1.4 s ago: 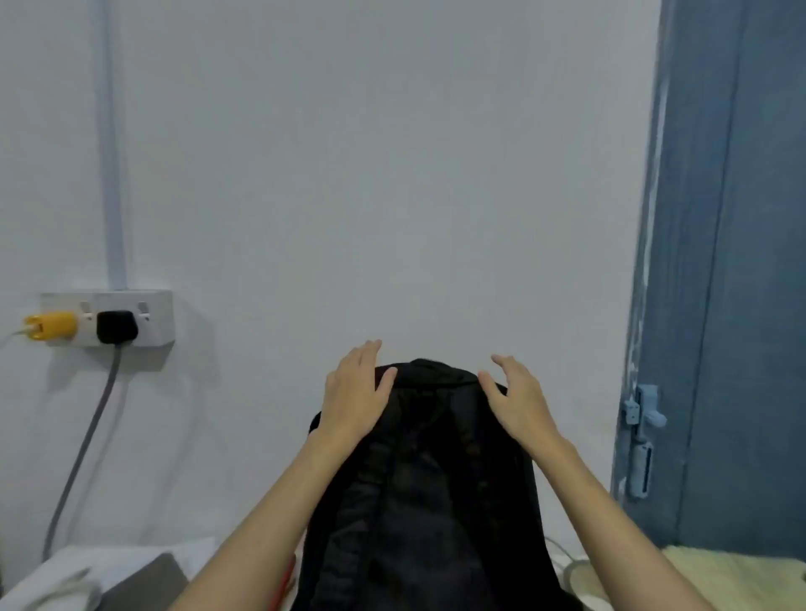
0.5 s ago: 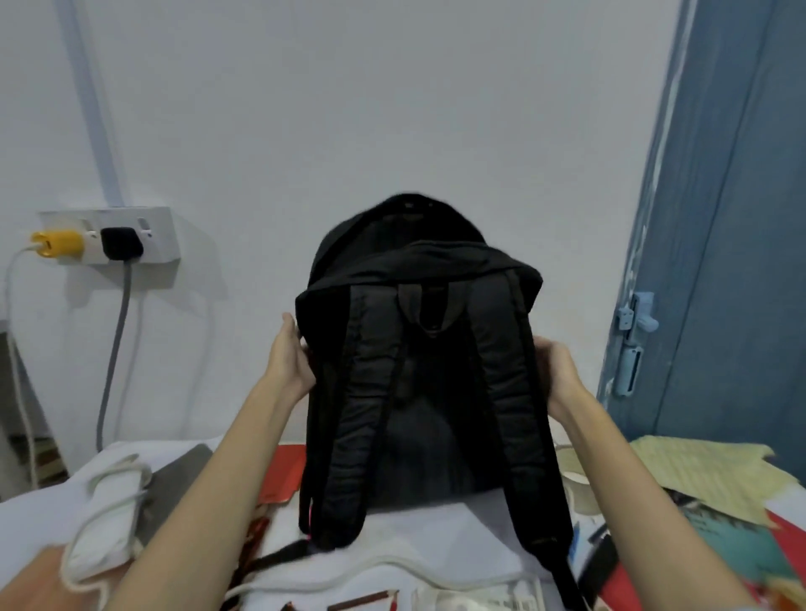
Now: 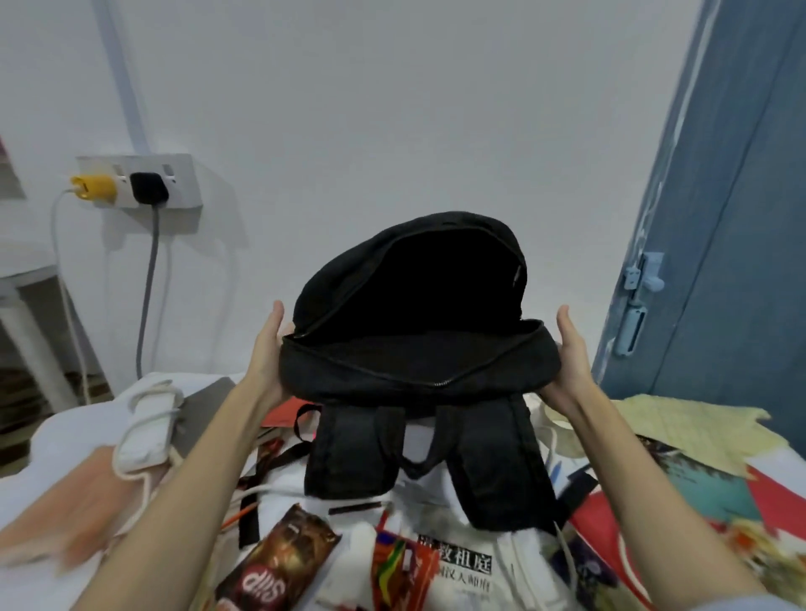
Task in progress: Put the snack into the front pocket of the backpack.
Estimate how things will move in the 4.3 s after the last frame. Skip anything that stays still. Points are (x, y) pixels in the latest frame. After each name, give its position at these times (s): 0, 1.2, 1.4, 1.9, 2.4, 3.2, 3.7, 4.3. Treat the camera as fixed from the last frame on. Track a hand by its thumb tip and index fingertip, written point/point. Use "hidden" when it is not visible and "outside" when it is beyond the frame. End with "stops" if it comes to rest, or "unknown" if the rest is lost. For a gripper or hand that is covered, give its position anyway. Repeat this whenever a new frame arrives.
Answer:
black backpack: (419, 353) (396, 520) (393, 528) (420, 524) (427, 529) (423, 518) (433, 537) (424, 538)
purple and yellow snack packet: hidden outside outside outside outside (615, 597) (662, 531) hidden
left hand: (278, 299)/(329, 310) (302, 513)/(294, 476) (288, 520)/(283, 495) (313, 551)/(303, 510) (336, 541)/(381, 523) (400, 567)/(428, 507) (356, 435)/(383, 443) (387, 474)/(408, 460)
right hand: (561, 306)/(498, 326) (489, 556)/(520, 494) outside/(455, 521) outside/(458, 554) outside/(492, 569) (612, 594)/(622, 565) (669, 543)/(666, 546) (443, 559)/(446, 513)

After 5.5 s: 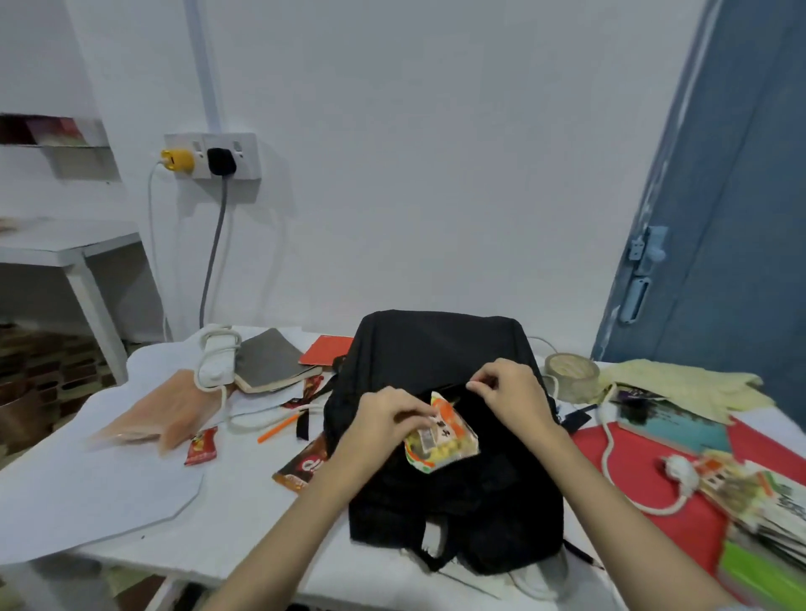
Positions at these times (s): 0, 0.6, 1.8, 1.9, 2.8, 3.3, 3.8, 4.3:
yellow and orange snack packet: (441, 436) (452, 422) hidden hidden hidden hidden hidden hidden
yellow and orange snack packet: (733, 485) (733, 485) (709, 420) (619, 401) hidden hidden hidden hidden
brown Siip snack packet: (304, 465) (304, 465) (304, 465) (304, 465) (304, 465) (312, 464) (419, 424) (449, 429)
left hand: (430, 422)/(434, 414) (457, 427)/(443, 392) (446, 433)/(439, 416) (435, 415)/(427, 410) (337, 394)/(342, 386) (319, 448)/(302, 427) (416, 408)/(413, 399) (440, 470)/(427, 428)
right hand: (469, 380)/(473, 382) (487, 404)/(480, 395) (714, 422)/(734, 422) (629, 405)/(636, 403) (453, 429)/(456, 393) (461, 408)/(461, 403) (463, 388)/(463, 380) (464, 387)/(467, 382)

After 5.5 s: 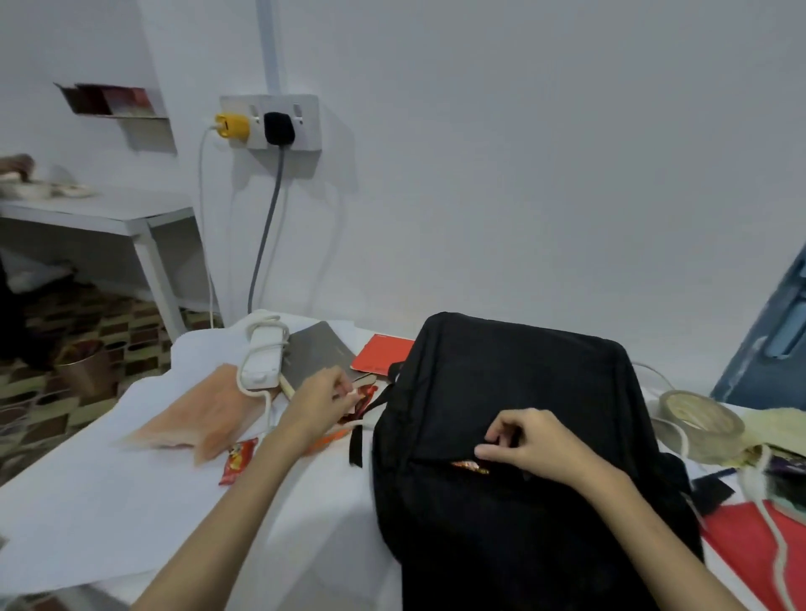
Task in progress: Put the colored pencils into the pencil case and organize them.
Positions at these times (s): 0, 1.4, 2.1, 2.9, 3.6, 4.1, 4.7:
black backpack: (529, 460) (523, 491) (554, 502) (492, 438) (486, 437) (518, 474) (518, 474)
beige and red inner tray of the pencil box: (383, 355) (580, 451) outside outside outside outside outside
red Colour Pencils box sleeve: hidden hidden hidden (505, 556) (625, 568) outside outside
left hand: (359, 391)/(349, 393) (551, 382)/(524, 352) outside/(714, 528) (506, 434)/(516, 409) (540, 466)/(553, 442) (737, 523)/(679, 459) (680, 568)/(649, 471)
right hand: (473, 450)/(489, 446) (602, 420)/(610, 386) outside (672, 571)/(648, 554) (645, 542)/(648, 525) outside outside

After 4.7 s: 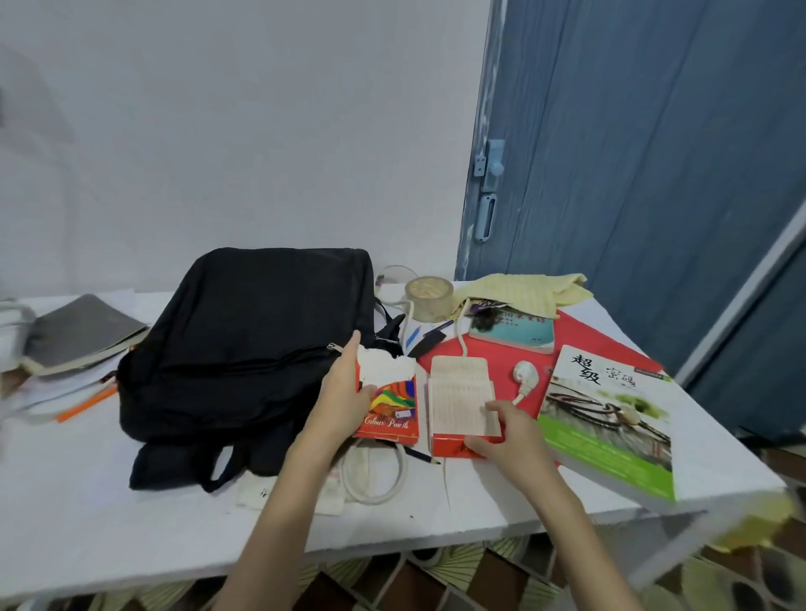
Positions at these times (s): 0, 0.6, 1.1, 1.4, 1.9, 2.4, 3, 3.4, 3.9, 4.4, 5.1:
beige and red inner tray of the pencil box: (462, 406) (514, 361) (443, 350) (446, 357) (434, 362) (427, 388) (429, 382) (425, 383) (423, 370) (388, 391) (374, 399)
red Colour Pencils box sleeve: (387, 401) (392, 415) (409, 445) (408, 447) (406, 451) (410, 440) (396, 425) (398, 426) (397, 415) (404, 452) (381, 460)
dark purple pencil: (419, 455) (419, 455) (419, 455) (419, 455) (419, 455) (419, 455) (419, 455) (419, 455) (419, 455) (430, 423) (445, 378)
left hand: (375, 382)/(356, 327) (370, 386)/(366, 337) (389, 390)/(392, 357) (395, 390)/(397, 371) (379, 376)/(392, 374) (378, 374)/(389, 369) (357, 370)/(364, 371) (369, 374)/(366, 383) (378, 367)/(371, 380) (378, 389)/(381, 358) (366, 390)/(362, 355)
right hand: (464, 439)/(481, 406) (492, 390)/(503, 369) (435, 383)/(443, 356) (439, 392)/(446, 363) (431, 388)/(433, 373) (445, 387)/(449, 382) (456, 370)/(461, 374) (453, 376)/(453, 382) (440, 376)/(444, 361) (426, 377)/(428, 375) (463, 381)/(464, 371)

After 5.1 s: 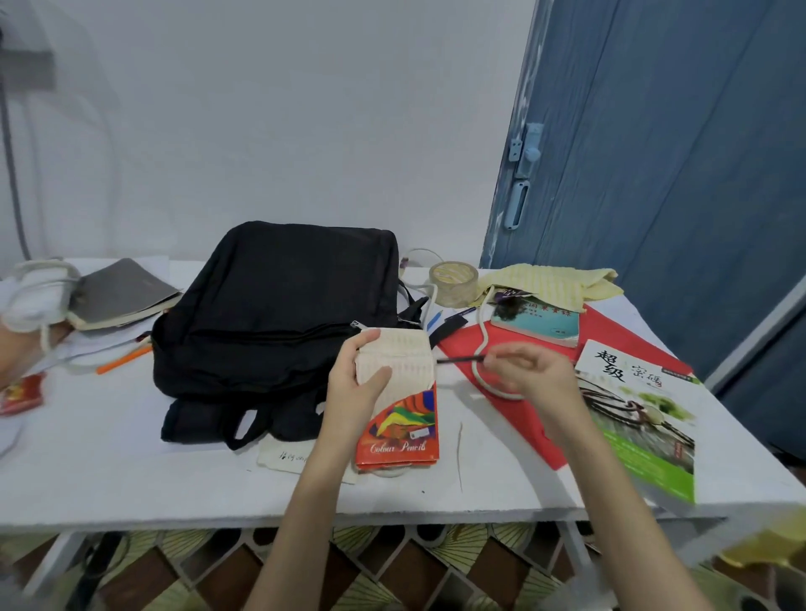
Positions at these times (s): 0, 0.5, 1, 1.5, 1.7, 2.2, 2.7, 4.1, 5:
beige and red inner tray of the pencil box: (397, 372) (395, 369) (366, 283) (380, 266) (395, 270) (396, 273) (399, 286) (386, 289) (266, 295)
red Colour Pencils box sleeve: (398, 432) (394, 431) (364, 334) (383, 312) (394, 317) (396, 320) (398, 335) (390, 339) (291, 353)
dark purple pencil: (466, 359) (434, 350) (391, 280) (405, 261) (421, 267) (420, 269) (427, 285) (415, 287) (299, 286)
dark blue pencil: hidden hidden hidden (458, 315) (458, 306) (459, 279) (423, 273) (409, 291) (293, 291)
light blue pencil: (435, 318) (435, 318) (435, 318) (435, 318) (435, 318) (435, 318) hidden (431, 249) (286, 295)
left hand: (387, 366)/(385, 331) (383, 350)/(387, 323) (352, 268)/(356, 246) (368, 252)/(370, 232) (382, 257)/(386, 236) (382, 257)/(384, 238) (390, 271)/(392, 249) (370, 273)/(372, 253) (240, 290)/(230, 255)
right hand: (483, 365)/(486, 355) (437, 317)/(438, 307) (427, 276)/(431, 271) (477, 297)/(482, 307) (468, 302)/(472, 301) (453, 274)/(455, 276) (415, 269)/(424, 239) (430, 233)/(431, 214) (294, 323)/(294, 302)

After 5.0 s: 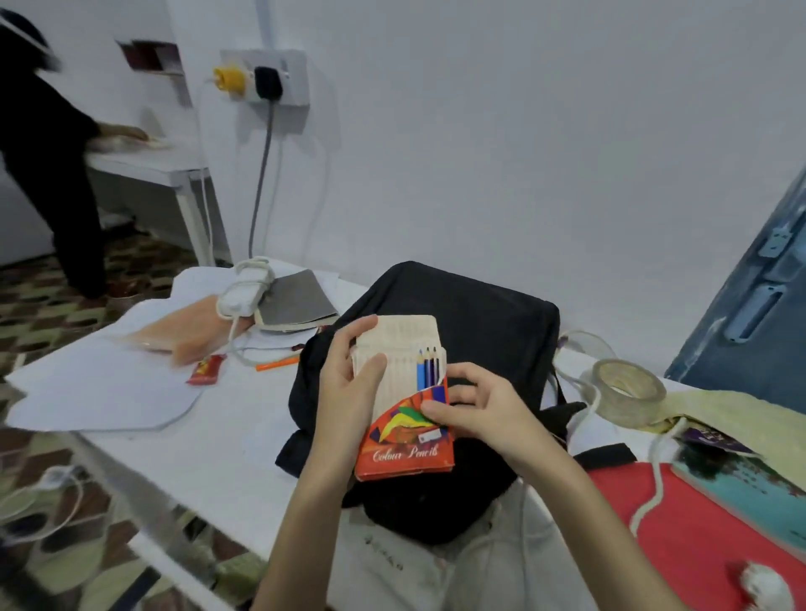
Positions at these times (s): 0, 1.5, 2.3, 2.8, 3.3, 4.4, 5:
beige and red inner tray of the pencil box: (401, 365) (442, 335) (398, 325) (385, 321) (387, 321) (358, 333) (376, 328)
red Colour Pencils box sleeve: (407, 438) (426, 382) (384, 367) (364, 363) (370, 366) (343, 378) (362, 373)
dark purple pencil: (436, 369) (461, 348) (416, 333) (398, 328) (404, 331) (376, 342) (395, 338)
dark blue pencil: (428, 370) (454, 345) (411, 331) (391, 326) (399, 328) (370, 340) (389, 337)
light blue pencil: (421, 372) (460, 349) (415, 337) (393, 334) hidden (376, 347) (395, 344)
pink pencil: hidden (354, 330) (358, 294) (384, 318) (392, 328) (363, 341) (382, 338)
orange pencil: (277, 363) (277, 363) (277, 363) (277, 363) (277, 363) (331, 310) (372, 333)
left hand: (378, 354)/(379, 318) (348, 318)/(358, 317) (359, 297)/(359, 302) (389, 313)/(396, 293) (312, 333)/(303, 329) (337, 304)/(346, 281) (354, 275)/(356, 276)
right hand: (419, 406)/(427, 377) (436, 357)/(455, 359) (398, 342)/(409, 339) (377, 338)/(385, 335) (380, 320)/(390, 336) (372, 339)/(362, 344) (392, 336)/(378, 341)

